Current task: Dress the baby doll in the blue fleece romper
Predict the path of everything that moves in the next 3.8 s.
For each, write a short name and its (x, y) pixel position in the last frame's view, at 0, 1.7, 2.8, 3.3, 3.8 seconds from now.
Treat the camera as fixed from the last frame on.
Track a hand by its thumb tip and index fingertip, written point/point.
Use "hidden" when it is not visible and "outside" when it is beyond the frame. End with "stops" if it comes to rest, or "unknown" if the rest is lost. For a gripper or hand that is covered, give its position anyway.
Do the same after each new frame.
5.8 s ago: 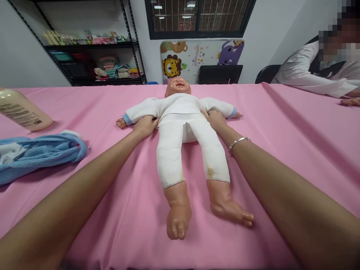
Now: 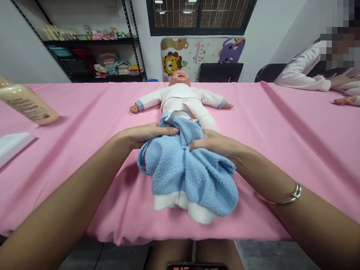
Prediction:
blue fleece romper: (186, 165) (180, 144) (181, 152) (185, 146) (183, 140)
left hand: (181, 135)/(182, 135) (171, 102)/(181, 115) (173, 108)/(175, 117) (175, 113)/(177, 114) (171, 115)/(169, 115)

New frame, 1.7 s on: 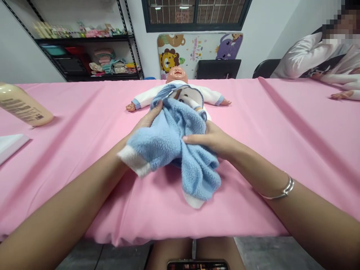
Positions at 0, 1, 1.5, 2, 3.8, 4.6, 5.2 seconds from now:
baby doll: (180, 87) (180, 87) (180, 87) (180, 87) (180, 113) (185, 104) (185, 108)
blue fleece romper: (177, 143) (179, 150) (183, 145) (180, 138) (196, 167) (175, 151) (191, 144)
left hand: (167, 100)/(179, 113) (170, 106)/(172, 115) (172, 111)/(174, 112) (168, 114)/(166, 113) (207, 157)/(215, 165) (174, 119)/(176, 118) (190, 132)/(190, 115)
right hand: (181, 139)/(178, 123) (188, 145)/(184, 142) (197, 134)/(185, 125) (197, 124)/(201, 127) (195, 101)/(204, 87) (188, 113)/(173, 118) (202, 115)/(201, 115)

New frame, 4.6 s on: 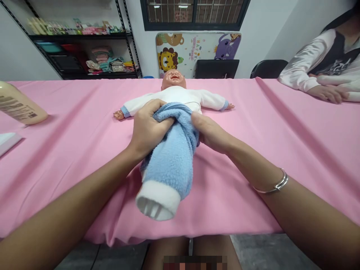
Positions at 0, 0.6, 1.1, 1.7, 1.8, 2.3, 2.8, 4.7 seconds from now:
baby doll: (181, 103) (181, 107) (181, 107) (181, 107) (181, 107) (181, 107) (178, 112) (177, 115)
blue fleece romper: (172, 150) (187, 143) (185, 146) (185, 146) (184, 146) (181, 139) stops
left hand: (170, 118)/(172, 116) (187, 131)/(187, 114) (178, 124)/(176, 120) (181, 130)/(185, 121) (178, 128)/(184, 123) (168, 119)/(164, 107) (165, 112)/(166, 113) (153, 103)/(152, 111)
right hand: (184, 112)/(170, 117) (198, 114)/(198, 114) (193, 112)/(190, 114) (197, 110)/(194, 115) (196, 112)/(196, 117) (206, 111)/(209, 119) (189, 119)/(194, 124) (206, 101)/(203, 105)

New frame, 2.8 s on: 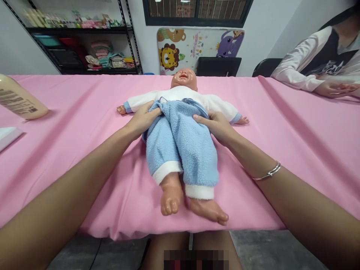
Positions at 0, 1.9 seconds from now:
left hand: (167, 109)/(167, 110) (155, 99)/(153, 107)
right hand: (191, 116)/(196, 122) (208, 98)/(205, 103)

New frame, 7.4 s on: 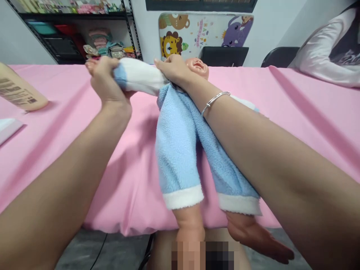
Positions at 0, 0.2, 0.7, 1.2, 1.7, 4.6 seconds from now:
baby doll: (183, 116) (184, 116) (190, 119) (190, 119) (190, 117) (187, 121)
left hand: (113, 69)/(111, 71) (117, 81)/(118, 89) (139, 84)/(134, 86) (172, 103)/(162, 112) (164, 121)/(168, 110) (213, 93)/(216, 86)
right hand: (150, 62)/(160, 73) (150, 67)/(160, 78) (200, 85)/(213, 96) (216, 114)/(225, 115) (213, 105)/(215, 103) (240, 104)/(252, 88)

